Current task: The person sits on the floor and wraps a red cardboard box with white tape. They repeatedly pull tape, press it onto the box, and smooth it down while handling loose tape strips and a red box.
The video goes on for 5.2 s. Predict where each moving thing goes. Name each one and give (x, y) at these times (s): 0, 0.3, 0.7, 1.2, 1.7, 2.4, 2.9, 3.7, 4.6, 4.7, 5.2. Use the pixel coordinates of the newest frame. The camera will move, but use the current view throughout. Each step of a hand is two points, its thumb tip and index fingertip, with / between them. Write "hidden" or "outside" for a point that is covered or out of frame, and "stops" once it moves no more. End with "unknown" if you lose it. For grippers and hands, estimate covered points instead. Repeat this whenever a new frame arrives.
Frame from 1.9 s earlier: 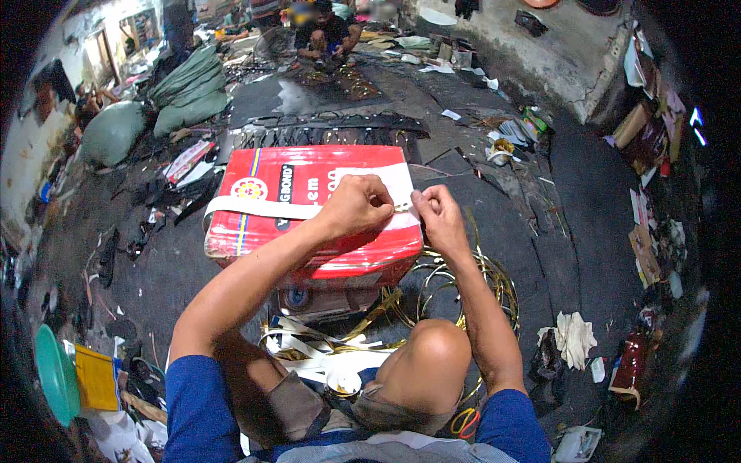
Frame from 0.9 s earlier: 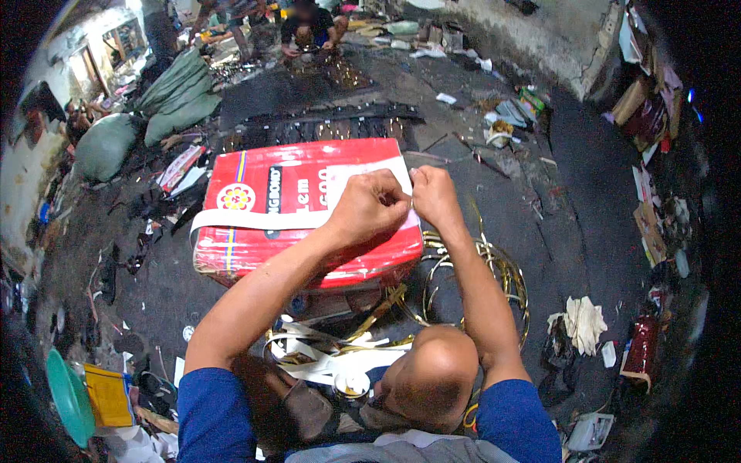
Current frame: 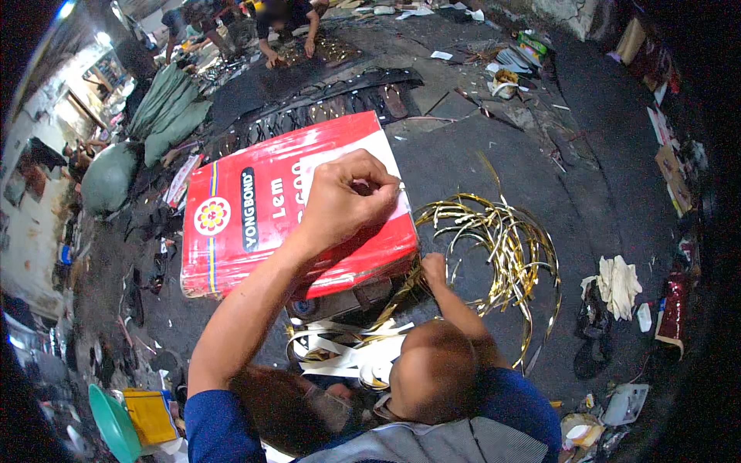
white and gold strip: (415, 222) (414, 222) (415, 223) (457, 241) hidden hidden hidden hidden hidden hidden hidden
white and gold strip: hidden hidden hidden hidden hidden (382, 297) (295, 242) (251, 222) (266, 213) (265, 215) (267, 220)
left hand: (389, 184)/(387, 184) (394, 184)/(396, 182) (384, 192)/(396, 184) (396, 212)/(407, 172) (409, 212)/(415, 170) (428, 344)/(398, 220) (198, 261)/(196, 274) (375, 191)/(368, 182) (376, 181)/(374, 181) (374, 181)/(372, 180) (400, 177)/(396, 175)
right hand: (417, 255)/(419, 256) (426, 260)/(429, 264) (433, 259)/(436, 264) (447, 267)/(453, 270) (450, 296)/(453, 293) (385, 298)/(390, 290) (396, 215)/(391, 201) (392, 191)/(394, 177) (393, 175)/(405, 164) (393, 173)/(405, 162) (416, 163)/(421, 179)

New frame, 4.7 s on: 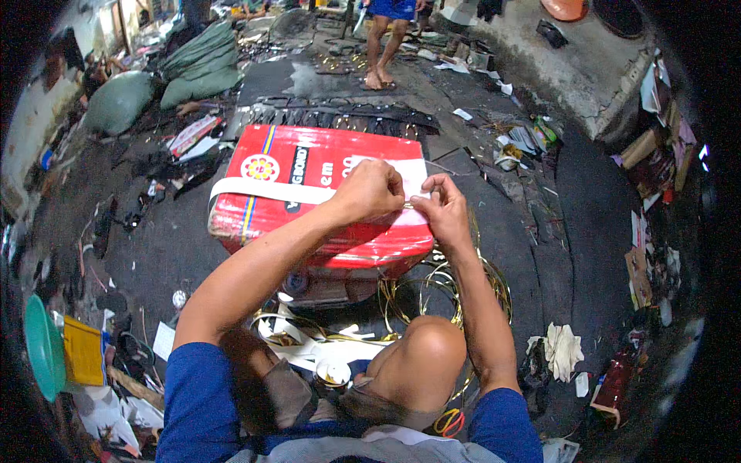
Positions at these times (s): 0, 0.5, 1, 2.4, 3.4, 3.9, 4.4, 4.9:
white and gold strip: (295, 193) (298, 198) (298, 199) (399, 249) (421, 280) hidden hidden hidden
white and gold strip: hidden hidden hidden hidden hidden hidden (400, 306) (361, 309)
left hand: (399, 198)/(396, 197) (421, 201)/(418, 199) (418, 199)/(413, 199) (406, 210)/(420, 206) (412, 236)/(430, 198) (428, 239)/(440, 190) (389, 313)/(395, 283) (370, 320)/(376, 293)
right hand: (413, 197)/(425, 192) (433, 195)/(432, 209) (424, 164)/(427, 178) (393, 288)/(394, 292) (416, 306)/(418, 307) (388, 318)/(395, 316) (382, 325)/(377, 324) (378, 312)/(378, 303)

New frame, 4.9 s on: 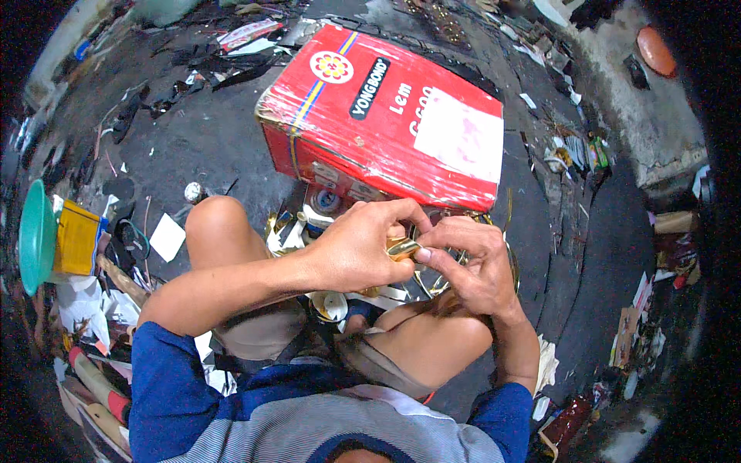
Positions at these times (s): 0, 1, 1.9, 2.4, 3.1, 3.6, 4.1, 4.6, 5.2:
white and gold strip: (402, 248) (435, 291) (348, 92) (364, 107) (361, 98) (361, 101) (363, 103) (367, 112) (359, 113)
left hand: (405, 263)/(420, 236) (422, 337)/(466, 203) (451, 125)/(456, 89) (469, 157)/(466, 146) (468, 151)/(461, 145) (466, 144)/(462, 142) (482, 153)/(477, 149) (485, 157)/(480, 155) (484, 156)/(479, 157)
right hand: (421, 257)/(423, 247) (440, 316)/(433, 265) (473, 150)/(476, 142) (481, 162)/(485, 153) (481, 160)/(485, 149) (482, 154)/(492, 149) (496, 151)/(490, 164) (515, 162)/(495, 170) (491, 149)/(477, 157)

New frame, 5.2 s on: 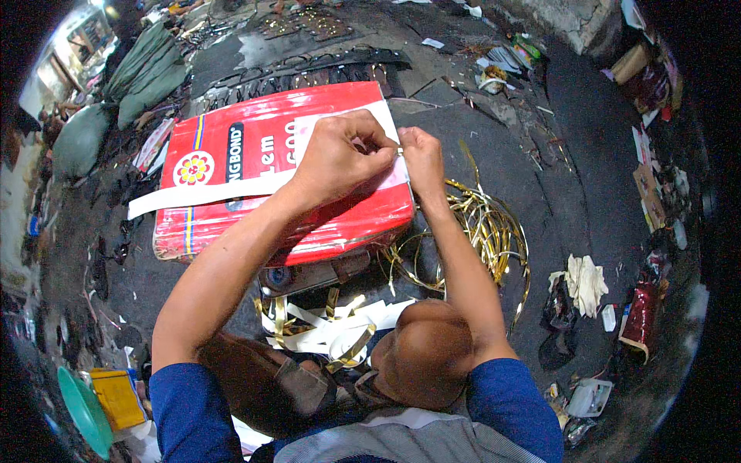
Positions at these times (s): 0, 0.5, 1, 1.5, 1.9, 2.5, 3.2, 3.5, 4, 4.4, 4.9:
white and gold strip: (249, 188) (264, 177) (390, 194) (390, 202) (392, 205) (416, 231) hidden hidden hidden hidden hidden
white and gold strip: hidden hidden hidden hidden hidden hidden hidden (380, 319) (291, 190) (295, 170) (238, 177)
left hand: (387, 149)/(383, 153) (381, 153)/(376, 152) (387, 152)/(382, 153) (380, 161)/(389, 156) (375, 166)/(393, 154) (378, 175)/(398, 152) (403, 199)/(417, 143) (412, 276)/(426, 211) (205, 215)/(198, 227) (279, 149)/(271, 103) (364, 161)/(359, 151)
right hand: (401, 128)/(394, 144) (389, 201)/(383, 208) (391, 237)/(394, 236) (399, 240)/(400, 243) (403, 244)/(407, 245) (419, 247)/(424, 251) (400, 306)/(401, 303) (397, 306)/(393, 298) (398, 170)/(400, 170) (353, 158)/(357, 131) (381, 165)/(383, 149)

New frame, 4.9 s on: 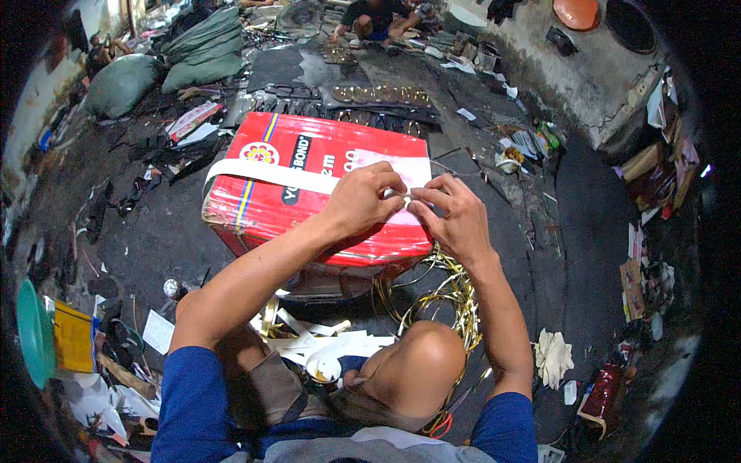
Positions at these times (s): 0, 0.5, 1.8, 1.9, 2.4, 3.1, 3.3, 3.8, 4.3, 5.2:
white and gold strip: (295, 178) (298, 175) (290, 179) (295, 184) (303, 185) (300, 196) (406, 241) (399, 254) (412, 291) hidden
left hand: (401, 201)/(399, 192) (386, 201)/(380, 195) (396, 194)/(393, 195) (397, 191)/(393, 193) (420, 199)/(416, 197) (418, 199)/(412, 199) (417, 204)/(413, 204) (418, 210)/(424, 207) (420, 233)/(436, 198) (379, 316)/(401, 289)
right hand: (415, 207)/(419, 196) (404, 207)/(404, 202) (413, 183)/(411, 199) (412, 184)/(410, 201) (428, 162)/(430, 185) (400, 229)/(396, 235) (391, 267)/(388, 268) (391, 290)/(391, 295) (412, 300)/(417, 300) (371, 338)/(370, 323)

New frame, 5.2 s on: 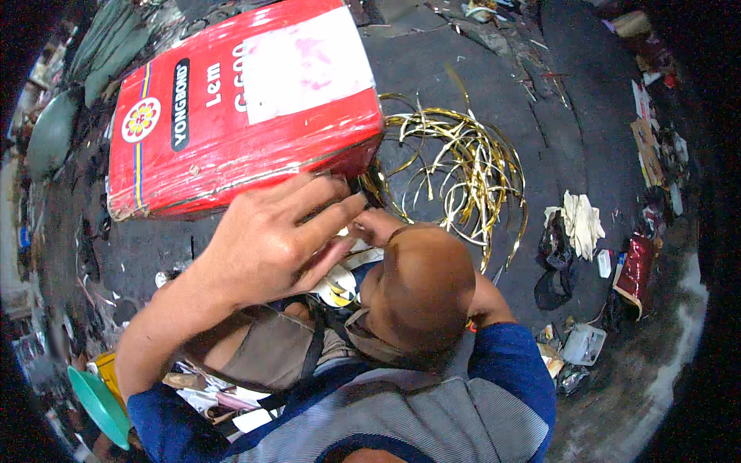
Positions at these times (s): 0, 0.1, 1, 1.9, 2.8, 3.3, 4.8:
white and gold strip: hidden (354, 234) (186, 130) (194, 116) (198, 112) (196, 118) (233, 116)
left hand: (339, 243)/(354, 198) (336, 254)/(340, 194) (151, 105)/(127, 76) (324, 85)/(314, 76) (322, 77)/(318, 76) (352, 63)/(342, 62) (353, 70)/(349, 72)
right hand: (363, 252)/(358, 233) (349, 232)/(355, 227) (318, 68)/(317, 47) (344, 83)/(344, 70) (345, 68)/(361, 53) (359, 49)/(374, 67) (372, 139)/(373, 147)

